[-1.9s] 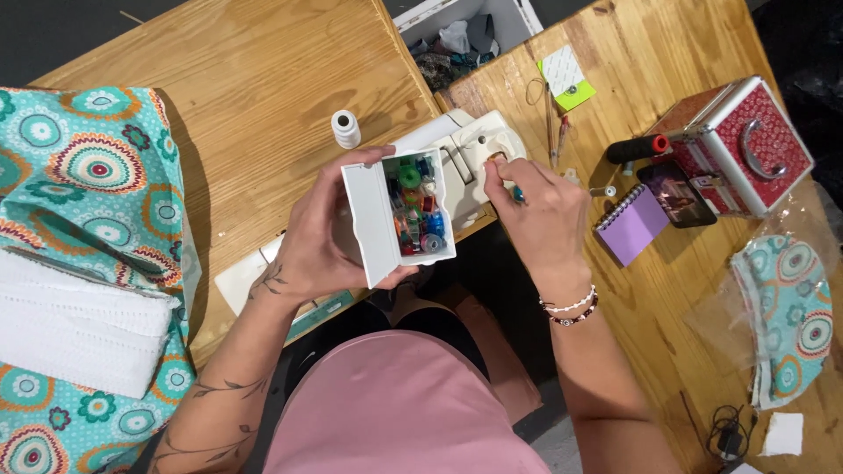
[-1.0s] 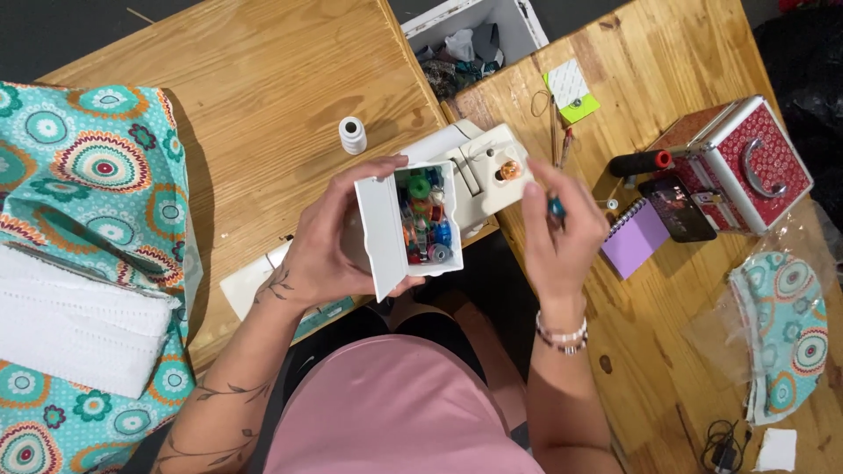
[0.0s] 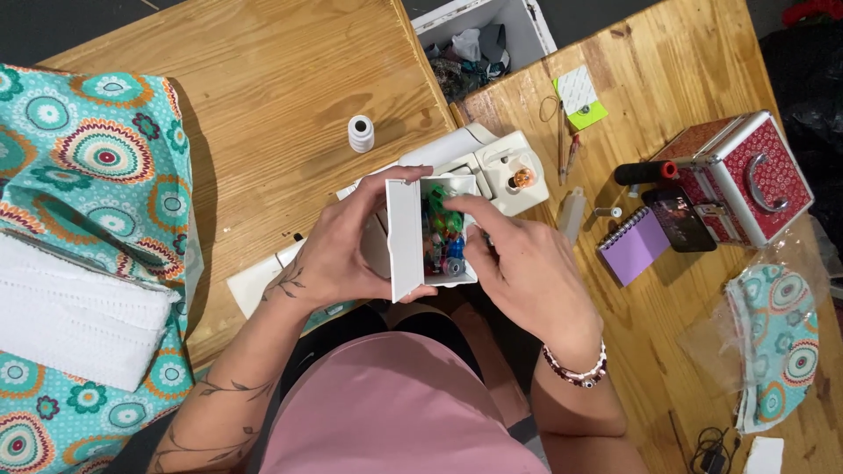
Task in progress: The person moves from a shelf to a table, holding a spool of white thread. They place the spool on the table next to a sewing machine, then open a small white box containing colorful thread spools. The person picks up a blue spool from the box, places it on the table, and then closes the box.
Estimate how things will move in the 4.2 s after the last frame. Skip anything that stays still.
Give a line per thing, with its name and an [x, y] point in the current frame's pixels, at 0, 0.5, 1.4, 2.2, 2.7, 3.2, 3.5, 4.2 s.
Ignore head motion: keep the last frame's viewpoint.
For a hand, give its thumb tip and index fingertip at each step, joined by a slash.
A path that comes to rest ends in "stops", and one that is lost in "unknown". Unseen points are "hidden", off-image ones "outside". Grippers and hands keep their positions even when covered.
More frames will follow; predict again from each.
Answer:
blue bobbin: hidden hidden hidden [513, 284] [517, 282] [521, 281] [525, 282] [535, 285]
right hand: [474, 235]/[450, 203] [501, 252]/[467, 232] [462, 239]/[444, 210] [493, 269]/[461, 257] [470, 284]/[432, 269] [501, 266]/[463, 262] [472, 284]/[446, 277] [518, 271]/[481, 275]

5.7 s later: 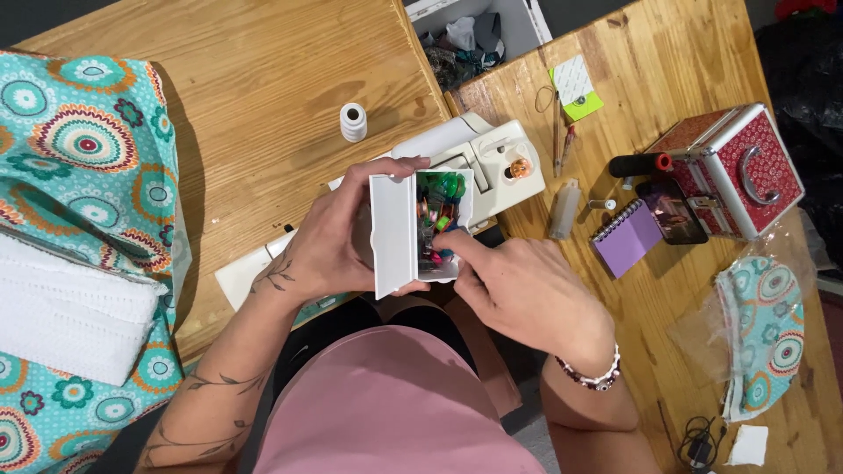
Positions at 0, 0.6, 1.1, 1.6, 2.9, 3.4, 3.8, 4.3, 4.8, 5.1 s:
blue bobbin: hidden [491, 282] hidden hidden hidden hidden [509, 285] [511, 274] [514, 263] [515, 256]
pink thread bobbin: [436, 258] [451, 263] [481, 261] [581, 261] [540, 189] stops
left hand: [427, 292]/[406, 173] [425, 290]/[404, 166] [426, 287]/[396, 163] [432, 282]/[406, 163] [431, 287]/[405, 172] [426, 286]/[400, 171] [424, 286]/[400, 171] [426, 287]/[401, 169] [429, 289]/[402, 169] [430, 280]/[394, 136]
right hand: [463, 270]/[443, 243] [465, 283]/[456, 256] [486, 262]/[478, 260] [562, 274]/[577, 251] [526, 261]/[499, 253] [432, 295]/[433, 239] [450, 289]/[458, 220] [433, 281]/[448, 235] [448, 276]/[450, 248] [452, 274]/[476, 211]

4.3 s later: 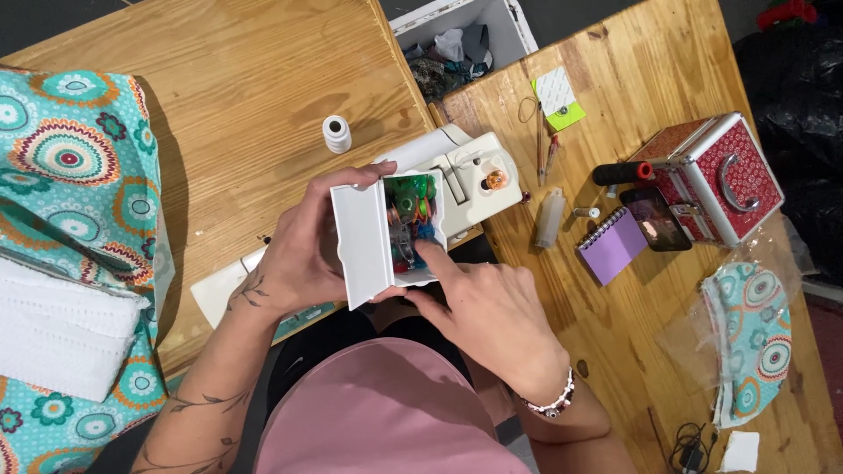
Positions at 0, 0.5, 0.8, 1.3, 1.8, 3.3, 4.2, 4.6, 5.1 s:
small white lidded box: [393, 236] [400, 236] [401, 226] [397, 228] [477, 279] [596, 308] stops
blue bobbin: [485, 284] [488, 273] [489, 267] [488, 272] hidden [568, 273] [512, 270] [523, 285] [538, 311]
left hand: [398, 298]/[370, 182] [402, 300]/[373, 181] [403, 291]/[364, 149] [426, 292]/[435, 234] [531, 361]/[570, 301] [574, 310]/[569, 244] [474, 270]/[485, 273] [496, 295]/[507, 296] [537, 328]/[556, 288]
right hand: [410, 292]/[425, 245] [425, 287]/[427, 259] [427, 285]/[450, 222] [462, 253]/[448, 269] [534, 293]/[500, 291] [569, 282]/[569, 259] [496, 269]/[518, 261] [515, 290]/[523, 269] [550, 322]/[541, 290]

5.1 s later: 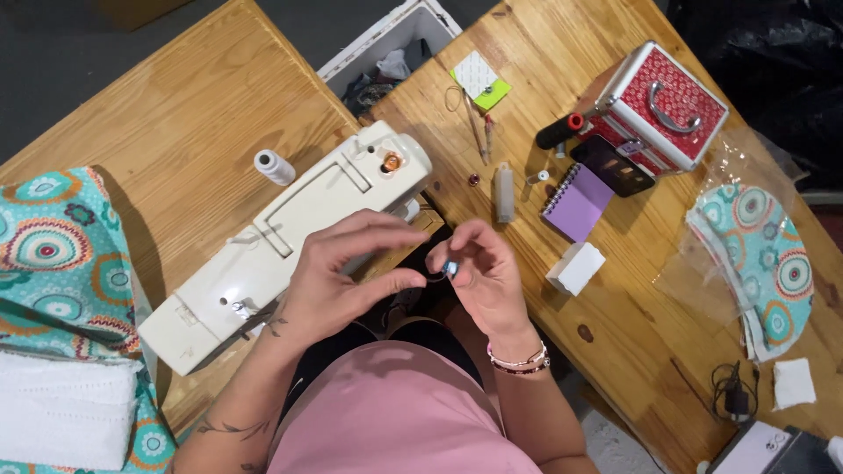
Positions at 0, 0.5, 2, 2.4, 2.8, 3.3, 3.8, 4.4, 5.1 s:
small white lidded box: [576, 269] [576, 269] [576, 269] [576, 269] [576, 269] [576, 269] [576, 269] [581, 265] [552, 252]
blue bobbin: [450, 269] [497, 255] [474, 279] [474, 255] [485, 263] [501, 255] [528, 283] [527, 271] hidden
left hand: [423, 278]/[428, 235] [487, 269]/[497, 246] [471, 281]/[480, 261] [470, 260]/[470, 238] [479, 266]/[483, 246] [506, 260]/[495, 244] [529, 291]/[528, 269] [532, 275]/[526, 259] [552, 287]/[558, 282]
right hand: [459, 275]/[455, 250] [487, 278]/[477, 288] [479, 250]/[478, 251] [469, 267]/[468, 265] [508, 245]/[496, 240] [517, 267]/[518, 262] [543, 268]/[549, 255] [577, 266]/[615, 273] [539, 273]/[582, 258]

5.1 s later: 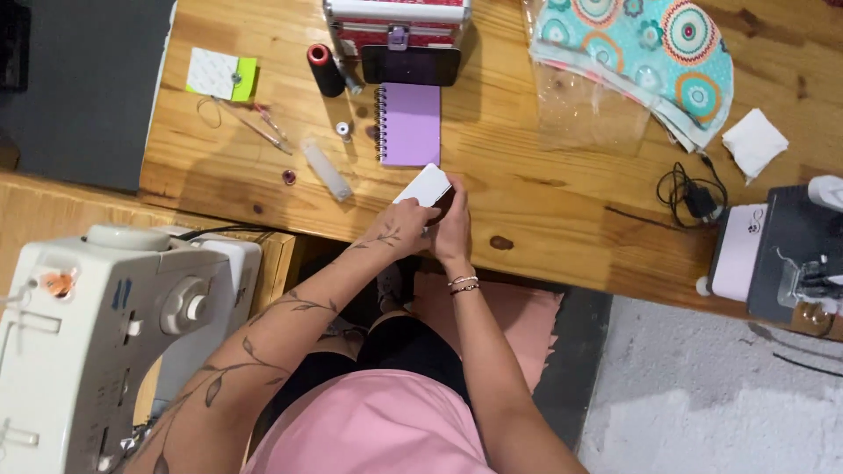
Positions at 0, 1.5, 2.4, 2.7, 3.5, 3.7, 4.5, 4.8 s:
small white lidded box: [425, 192] [425, 201] [414, 193] [412, 194] [418, 201] [419, 199] [420, 201] [453, 179]
left hand: [427, 237]/[432, 226] [410, 191]/[414, 183] [392, 199]/[401, 181] [379, 207]/[389, 191] [427, 257]/[421, 207] [423, 261]/[419, 208] [404, 263]/[418, 209] [397, 263]/[409, 214]
right hand: [419, 225]/[450, 181] [404, 238]/[438, 178] [409, 236]/[438, 179] [407, 236]/[438, 179] [407, 236]/[440, 178] [407, 235]/[439, 178] [409, 235]/[439, 178] [429, 214]/[478, 160]

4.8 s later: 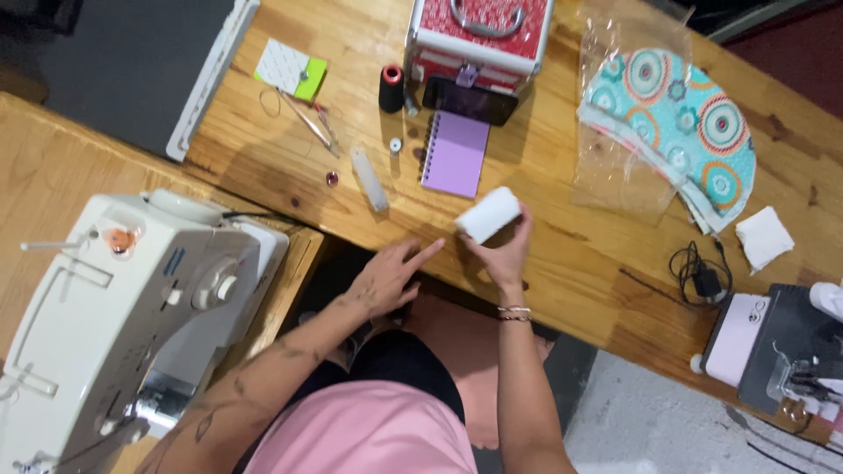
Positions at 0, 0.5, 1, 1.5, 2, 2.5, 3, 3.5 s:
small white lidded box: [489, 216] [508, 205] hidden hidden hidden hidden hidden hidden
pink ruffled cushion: [474, 353] [474, 353] [474, 353] [454, 360] [448, 359] [389, 363] [394, 374] [386, 362]
stool with red padded seat: hidden hidden [415, 436] [415, 436] [398, 437] [383, 396] [339, 374] [339, 374]
left hand: [418, 284]/[441, 240] [362, 347]/[374, 333] [348, 464]/[356, 448] [463, 352]/[441, 313] [465, 334]/[441, 303] [339, 377]/[316, 380] [331, 405]/[324, 406] [313, 397]/[310, 399]
right hand: [458, 243]/[516, 203] [488, 258]/[531, 247] [451, 460]/[458, 460] [480, 446]/[466, 432] [468, 425]/[460, 410] [434, 395]/[433, 398] [430, 429]/[428, 429] [421, 415]/[425, 420]

